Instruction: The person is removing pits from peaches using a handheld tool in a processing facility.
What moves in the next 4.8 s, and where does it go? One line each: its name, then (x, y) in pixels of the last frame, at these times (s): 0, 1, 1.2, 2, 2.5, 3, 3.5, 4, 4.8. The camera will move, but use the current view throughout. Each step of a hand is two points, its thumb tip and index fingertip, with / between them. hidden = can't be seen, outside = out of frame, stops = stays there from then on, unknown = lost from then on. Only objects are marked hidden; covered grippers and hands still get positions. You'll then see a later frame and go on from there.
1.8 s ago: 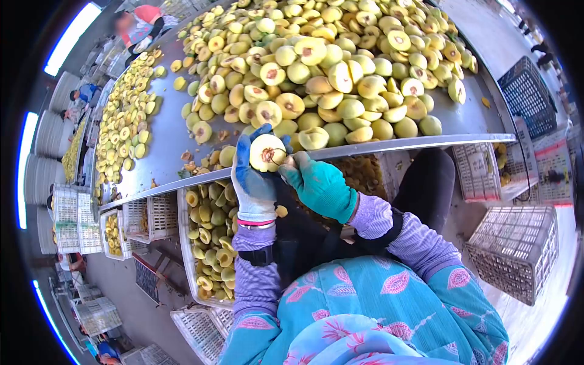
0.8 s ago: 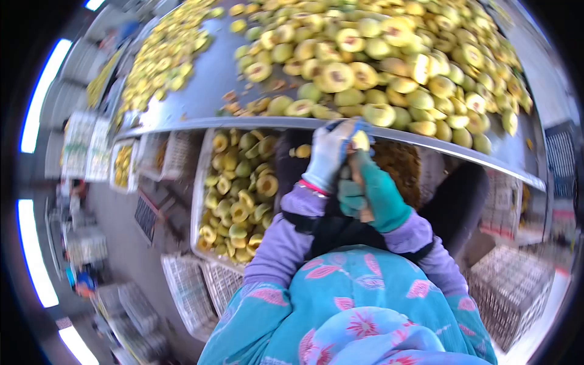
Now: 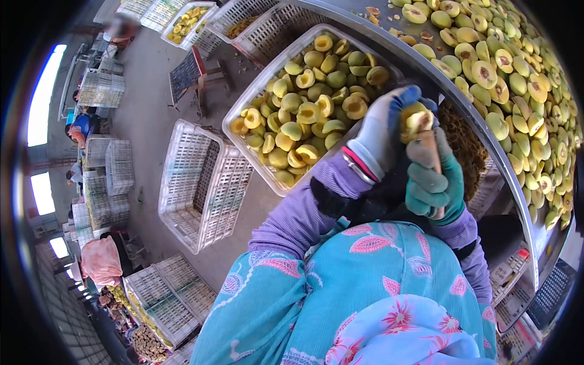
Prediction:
wooden-handled pitting tool: (431, 157) (509, 142) (515, 122) (502, 144) (491, 142) (488, 157) (473, 174) (489, 164) (484, 99)
yellow-green peach half: (485, 74) (490, 78) (482, 80) (483, 119) (486, 123) (486, 131) hidden hidden hidden
yellow-green peach half: (443, 68) (443, 68) (443, 68) (443, 68) (443, 68) (443, 68) (443, 68) (443, 68) (466, 71)
left hand: (409, 93)/(419, 97) (496, 94)/(497, 71) (502, 95)/(494, 77) (502, 117)/(501, 103) (501, 109)/(499, 110) (500, 118)/(500, 117) (290, 90)/(283, 85) (400, 36)/(382, 31) (476, 70)/(474, 62)
right hand: (448, 136)/(440, 165) (509, 144)/(495, 152) (508, 116)/(508, 123) (498, 144)/(491, 145) (489, 142)/(482, 151) (496, 143)/(482, 154) (485, 163)/(474, 166) (501, 157)/(483, 162) (484, 101)/(481, 107)

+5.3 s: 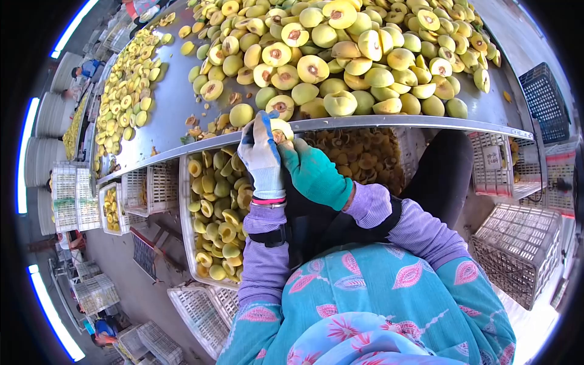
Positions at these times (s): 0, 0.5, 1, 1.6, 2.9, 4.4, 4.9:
wooden-handled pitting tool: (288, 146) (307, 168) (313, 163) (314, 141) (309, 180) (331, 112) (324, 128)
yellow-green peach half: (279, 132) (252, 162) hidden hidden hidden hidden hidden
yellow-green peach half: (241, 115) (241, 115) (241, 115) (240, 99) (309, 144) hidden hidden
yellow-green peach half: (280, 108) (280, 108) (280, 108) (280, 108) (280, 108) (302, 119) (302, 124)
left hand: (270, 125)/(263, 111) (227, 159)/(237, 148) (207, 238)/(191, 240) (237, 99)/(245, 85) (296, 141)/(297, 125) (308, 111)/(311, 102) (300, 114)/(296, 101)
right hand: (282, 149)/(290, 150) (315, 151)/(308, 181) (317, 147)/(309, 167) (313, 138)/(312, 155) (312, 156)/(307, 185) (310, 119)/(315, 108) (323, 135)/(324, 138)

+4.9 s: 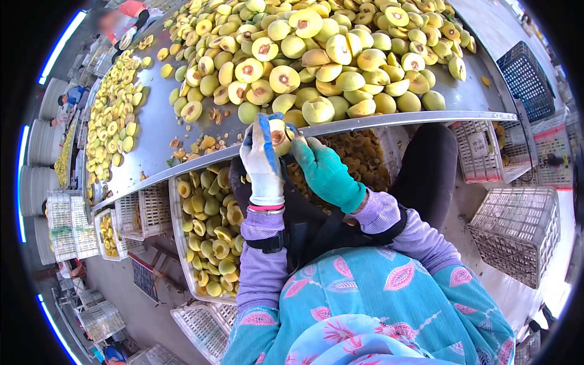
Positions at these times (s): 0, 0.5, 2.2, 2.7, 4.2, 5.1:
wooden-handled pitting tool: (297, 139) (290, 147) (282, 198) (321, 168) (276, 180) (242, 129)
yellow-green peach half: (277, 137) (281, 135) (207, 232) hidden hidden hidden
yellow-green peach half: (192, 110) (192, 110) (192, 110) (192, 110) (192, 110) (233, 130)
left hand: (273, 128)/(268, 116) (275, 131)/(266, 116) (194, 236)/(193, 232) (191, 201)/(187, 203) (179, 227)/(172, 230) (226, 122)/(223, 113)
right hand: (296, 146)/(299, 149) (285, 150)/(292, 155) (280, 175)/(275, 204) (318, 143)/(312, 169) (275, 155)/(268, 182) (240, 134)/(252, 134)

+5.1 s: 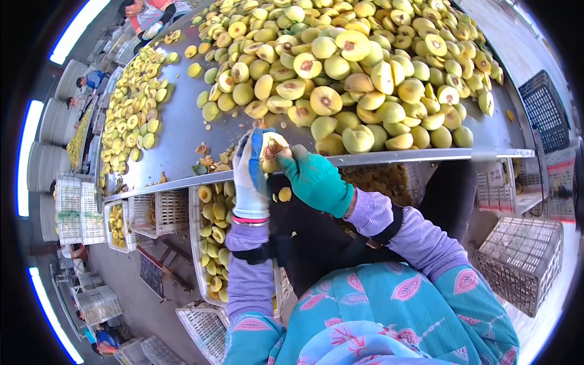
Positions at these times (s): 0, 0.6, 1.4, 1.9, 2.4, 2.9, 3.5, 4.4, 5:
wooden-handled pitting tool: (286, 153) (308, 175) (311, 173) (325, 210) (309, 208) (337, 188) (280, 159) (306, 206) (331, 187)
yellow-green peach half: (273, 151) (299, 162) (307, 161) (320, 169) (228, 206) hidden hidden hidden hidden
yellow-green peach half: (211, 111) (211, 111) (211, 111) (211, 111) (211, 111) (211, 111) (247, 141) (303, 168) hidden
left hand: (269, 143)/(264, 132) (281, 146)/(290, 144) (302, 155)/(298, 143) (306, 156)/(316, 158) (201, 199)/(210, 195) (162, 178)/(159, 182) (233, 135)/(240, 123) (283, 156)/(298, 156) (217, 196)/(208, 192)
right hand: (284, 159)/(294, 159) (304, 178)/(315, 179) (308, 177)/(305, 179) (320, 183)/(318, 213) (314, 188)/(310, 216) (337, 165)/(328, 190) (279, 169)/(287, 165) (303, 182)/(299, 209) (332, 168)/(323, 192)

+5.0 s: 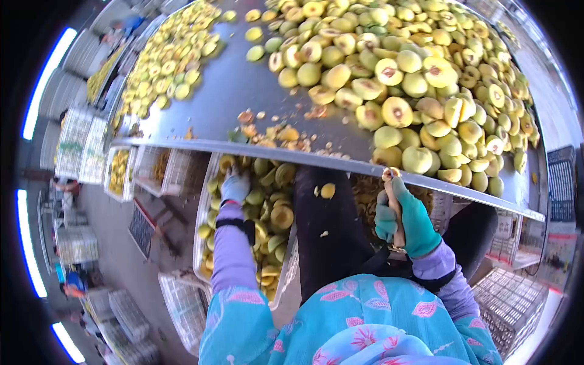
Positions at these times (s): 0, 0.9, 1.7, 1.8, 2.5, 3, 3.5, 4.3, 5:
wooden-handled pitting tool: (393, 201) (376, 176) (373, 255) (379, 249) (409, 211) (373, 167) (369, 197) (396, 242) (387, 230)
yellow-green peach half: (348, 99) (365, 159) (289, 225) hidden hidden hidden hidden hidden hidden
yellow-green peach half: (321, 94) (321, 94) (321, 94) (321, 94) (321, 94) (351, 153) (367, 179) hidden hidden
left hand: (243, 170)/(233, 164) (358, 139)/(371, 138) (277, 222)/(283, 213) (251, 251)/(242, 240) (293, 131)/(280, 121) (355, 148)/(355, 130) (365, 158)/(370, 162) (408, 176)/(396, 176) (214, 216)/(211, 211)
right hand: (400, 182)/(384, 203) (373, 176)/(378, 182) (378, 229)/(373, 262) (382, 224)/(376, 252) (417, 189)/(399, 208) (372, 172)/(375, 174) (367, 200)/(366, 203) (400, 207)/(385, 222) (394, 206)/(381, 228)

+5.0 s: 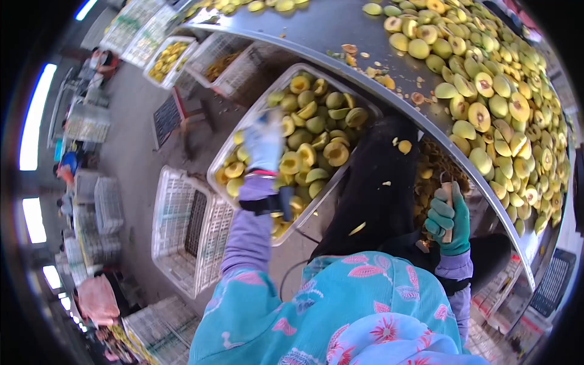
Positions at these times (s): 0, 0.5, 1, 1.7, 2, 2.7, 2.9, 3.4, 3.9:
wooden-handled pitting tool: (447, 201) (448, 183) (449, 189) (451, 182) (454, 190) (475, 184) (484, 194) (492, 172) (479, 171)
yellow-green peach half: (479, 117) (479, 117) (479, 117) (479, 117) (479, 117) (479, 117) (479, 117) (470, 111) (466, 150)
left hand: (282, 113)/(277, 110) (316, 102)/(312, 97) (362, 128)/(357, 123) (360, 136)/(363, 132) (361, 119)/(357, 112) (371, 85)/(361, 75) (456, 103)/(450, 93) (475, 118)/(477, 101) (469, 156)/(481, 135)
right hand: (460, 183)/(446, 194) (461, 166)/(442, 178) (462, 173)/(443, 184) (462, 165)/(444, 179) (464, 175)/(446, 186) (478, 183)/(460, 195) (491, 189)/(474, 197) (494, 176)/(483, 177) (480, 174)/(474, 178)

